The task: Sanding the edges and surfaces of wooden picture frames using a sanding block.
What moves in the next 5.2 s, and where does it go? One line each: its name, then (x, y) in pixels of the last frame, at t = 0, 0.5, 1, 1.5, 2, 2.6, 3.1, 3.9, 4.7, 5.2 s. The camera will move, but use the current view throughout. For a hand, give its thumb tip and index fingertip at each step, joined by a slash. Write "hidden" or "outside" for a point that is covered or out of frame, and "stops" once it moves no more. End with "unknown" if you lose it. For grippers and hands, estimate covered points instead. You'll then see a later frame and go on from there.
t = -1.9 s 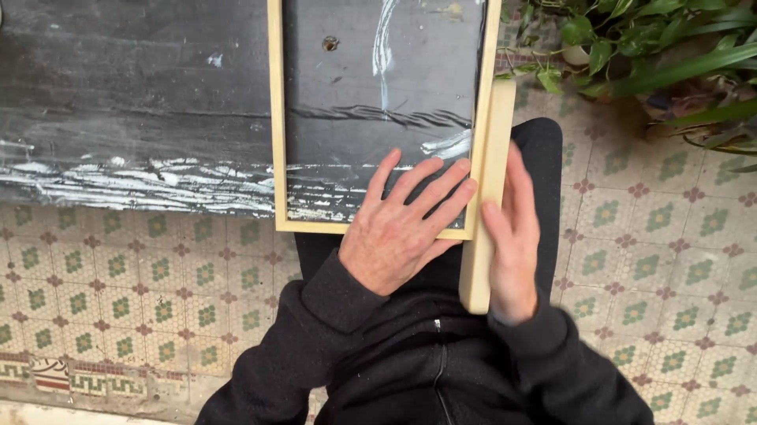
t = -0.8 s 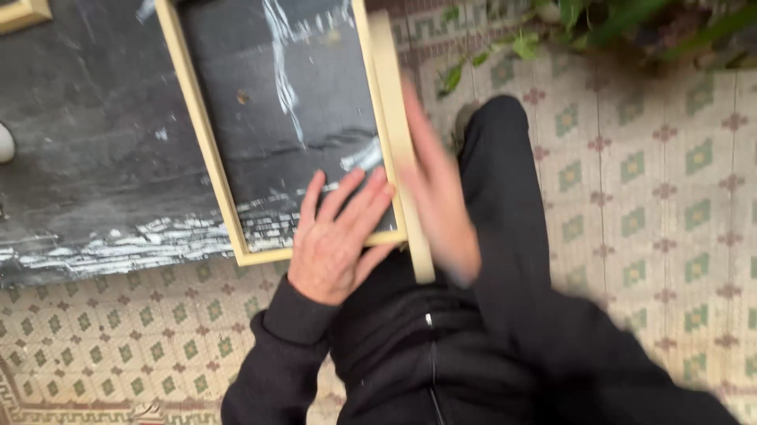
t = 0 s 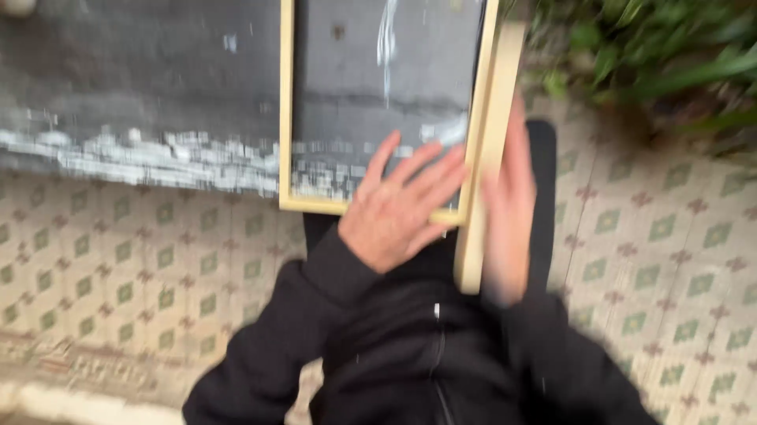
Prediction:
wooden sanding block: (491, 159) (477, 241) (488, 179) (508, 67) outside outside (507, 27) outside outside outside
light wooden picture frame: (384, 83) (383, 78) (389, 83) (392, 57) (388, 64) (370, 75) (353, 87) (362, 82) (357, 90) (363, 83)
left hand: (444, 232)/(466, 161) (448, 225)/(468, 159) (446, 229)/(468, 163) (453, 228)/(472, 162) (453, 223)/(470, 163) (439, 239)/(449, 185) (426, 244)/(427, 195) (433, 237)/(432, 191) (429, 241)/(429, 197) (440, 236)/(435, 193)
right hand: (488, 160)/(517, 101) (479, 242)/(499, 192) (487, 173)/(509, 123) (507, 64)/(536, 3) outside outside (496, 49)/outside outside outside outside

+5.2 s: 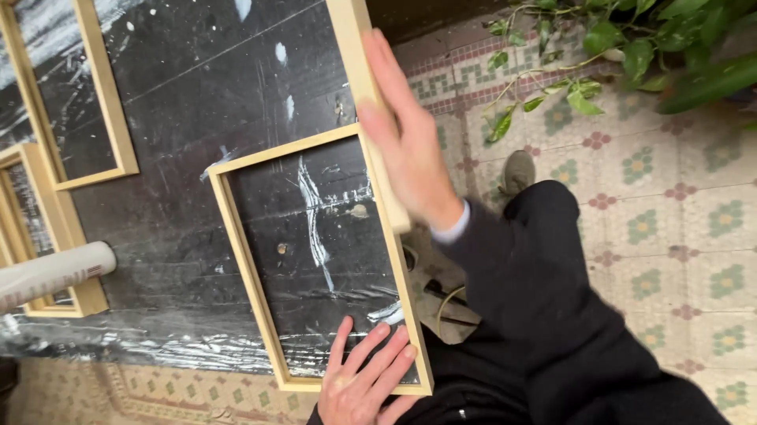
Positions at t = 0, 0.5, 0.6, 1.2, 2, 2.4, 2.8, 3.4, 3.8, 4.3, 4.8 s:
wooden sanding block: (370, 100) (388, 173) (399, 258) (377, 152) (403, 260) (422, 321) (422, 310) (413, 229) (419, 284) (414, 271) (406, 234)
light wooden picture frame: (321, 262) (341, 262) (347, 261) (349, 250) (347, 267) (331, 268) (319, 261) (320, 264) (318, 264) (321, 260) (328, 255)
left hand: (419, 394)/(409, 346) (422, 400)/(416, 348) (426, 396)/(417, 348) (421, 384)/(418, 345) (417, 380)/(421, 348) (427, 394)/(419, 345) (407, 382)/(410, 347) (416, 394)/(403, 347) (414, 393)/(402, 347) (423, 394)/(410, 344) (422, 391)/(413, 341)
right hand: (368, 130)/(376, 66) (383, 189)/(400, 120) (388, 255)/(409, 186) (372, 185)/(395, 115) (394, 271)/(415, 199) (420, 317)/(436, 253) (419, 314)/(422, 255) (410, 256)/(410, 192) (422, 307)/(418, 250) (420, 297)/(416, 238) (408, 249)/(415, 190)

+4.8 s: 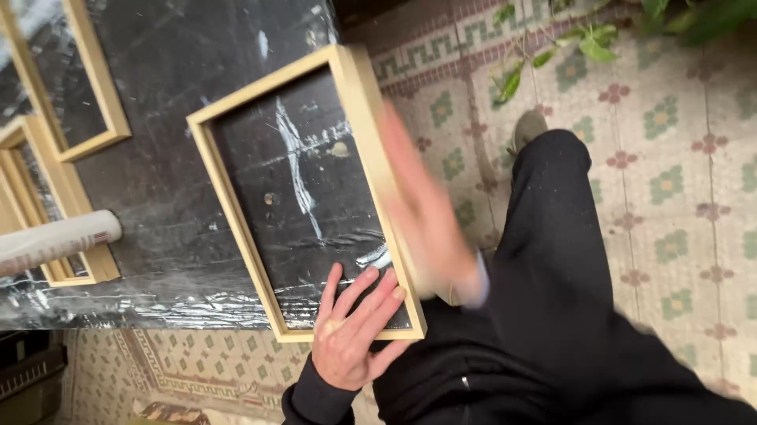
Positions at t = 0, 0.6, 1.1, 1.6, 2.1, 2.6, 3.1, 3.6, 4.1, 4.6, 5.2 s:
wooden sanding block: (381, 171) (376, 142) (380, 142) (380, 175) (389, 201) (405, 274) (426, 335) (406, 235) (383, 186) (414, 286) (423, 301)
right hand: (386, 188)/(387, 121) (379, 181)/(384, 122) (374, 139)/(379, 83) (386, 194)/(388, 124) (391, 223)/(394, 151) (405, 284)/(408, 214) (427, 358)/(426, 302) (413, 269)/(415, 223) (397, 221)/(397, 173) (415, 296)/(412, 250) (432, 338)/(431, 304)

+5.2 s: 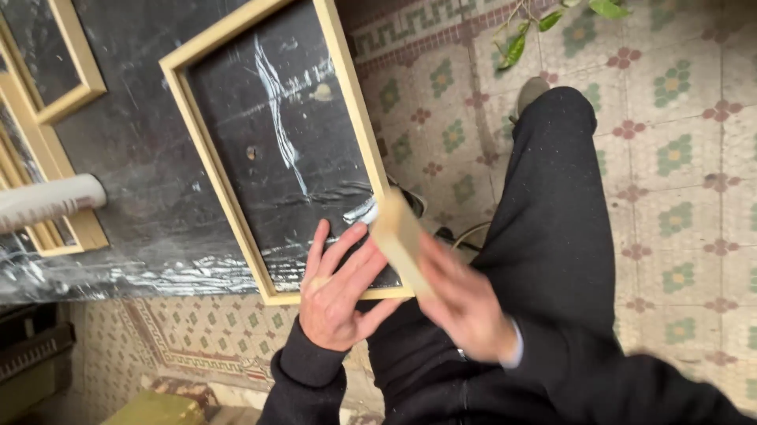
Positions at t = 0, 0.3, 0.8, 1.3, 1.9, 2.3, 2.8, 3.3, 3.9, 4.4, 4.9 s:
wooden sanding block: (414, 260) (374, 166) (386, 179) (452, 80) (415, 208) (346, 90) (322, 28) (322, 4) (332, 46) (365, 101) (350, 206)
light wooden picture frame: (290, 153) (290, 162) (287, 156) (291, 156) (288, 150) (290, 165) (303, 164) (299, 167) (294, 166) stops
right hand: (423, 298)/(422, 261) (395, 209)/(392, 152) (403, 210)/(405, 151) (453, 87)/(467, 10) (414, 231)/(426, 168) (328, 103)/(345, 10) (295, 42)/outside (296, 2)/outside (321, 63)/outside (355, 107)/(357, 21) (352, 226)/(339, 170)

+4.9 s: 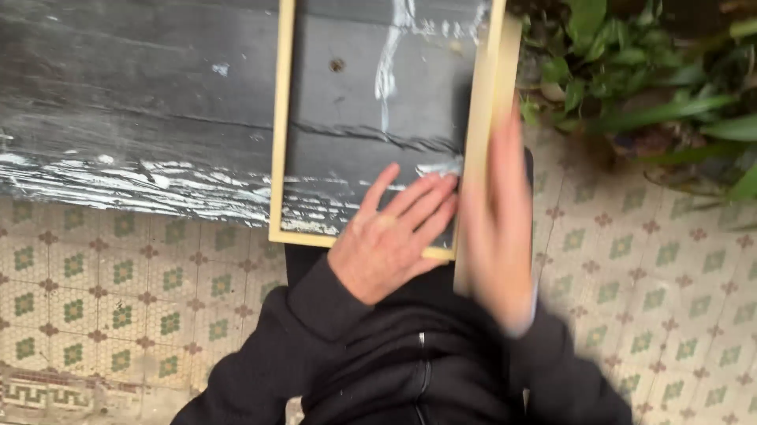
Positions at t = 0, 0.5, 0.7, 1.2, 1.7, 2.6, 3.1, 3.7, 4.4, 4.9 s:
wooden sanding block: (485, 153) (479, 197) (481, 208) (585, 115) (551, 238) (476, 225) (472, 211) (470, 188) (564, 143) (584, 182)
light wooden picture frame: (378, 100) (379, 98) (386, 97) (387, 94) (383, 99) (385, 103) (382, 107) (383, 109) (439, 83) (457, 131)
left hand: (442, 265)/(453, 195) (443, 263)/(452, 193) (444, 263)/(458, 191) (437, 269)/(457, 190) (442, 265)/(455, 193) (440, 265)/(454, 188) (439, 270)/(453, 194) (432, 272)/(449, 197) (489, 146)/(477, 109) (533, 139)/(497, 141)
right hand: (471, 173)/(500, 116) (468, 212)/(490, 149) (472, 233)/(490, 180) (592, 116)/(624, 75) (558, 242)/(577, 213) (466, 255)/(487, 209) (476, 234)/(485, 186) (468, 239)/(476, 197) (564, 149)/(584, 108) (583, 189)/(603, 146)

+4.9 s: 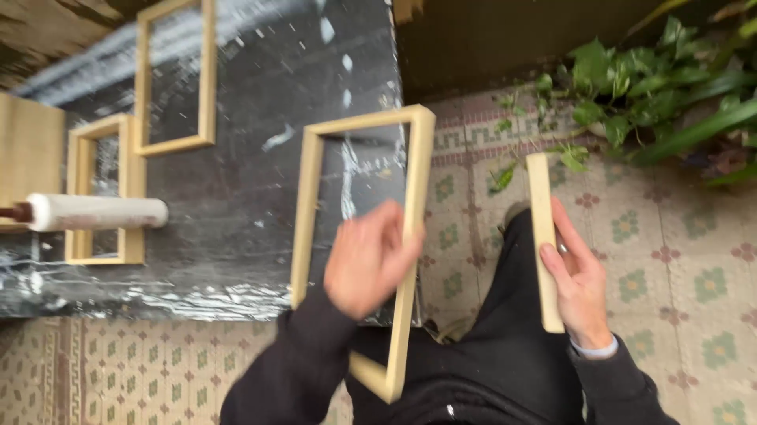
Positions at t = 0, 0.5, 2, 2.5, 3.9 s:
wooden sanding block: (545, 242) (525, 258) (466, 271) (462, 280) (413, 110)
light wooden picture frame: (358, 242) (363, 317) (357, 231) (338, 229) (345, 205)
left hand: (420, 233)/(400, 239) (386, 390)/(373, 379) (434, 194)/(422, 204) (421, 359)/(406, 316) (421, 333)/(413, 259)
right hand: (542, 250)/(556, 206) (522, 259)/(534, 214) (465, 282)/(476, 236) (463, 292)/(475, 248) (409, 117)/(422, 74)

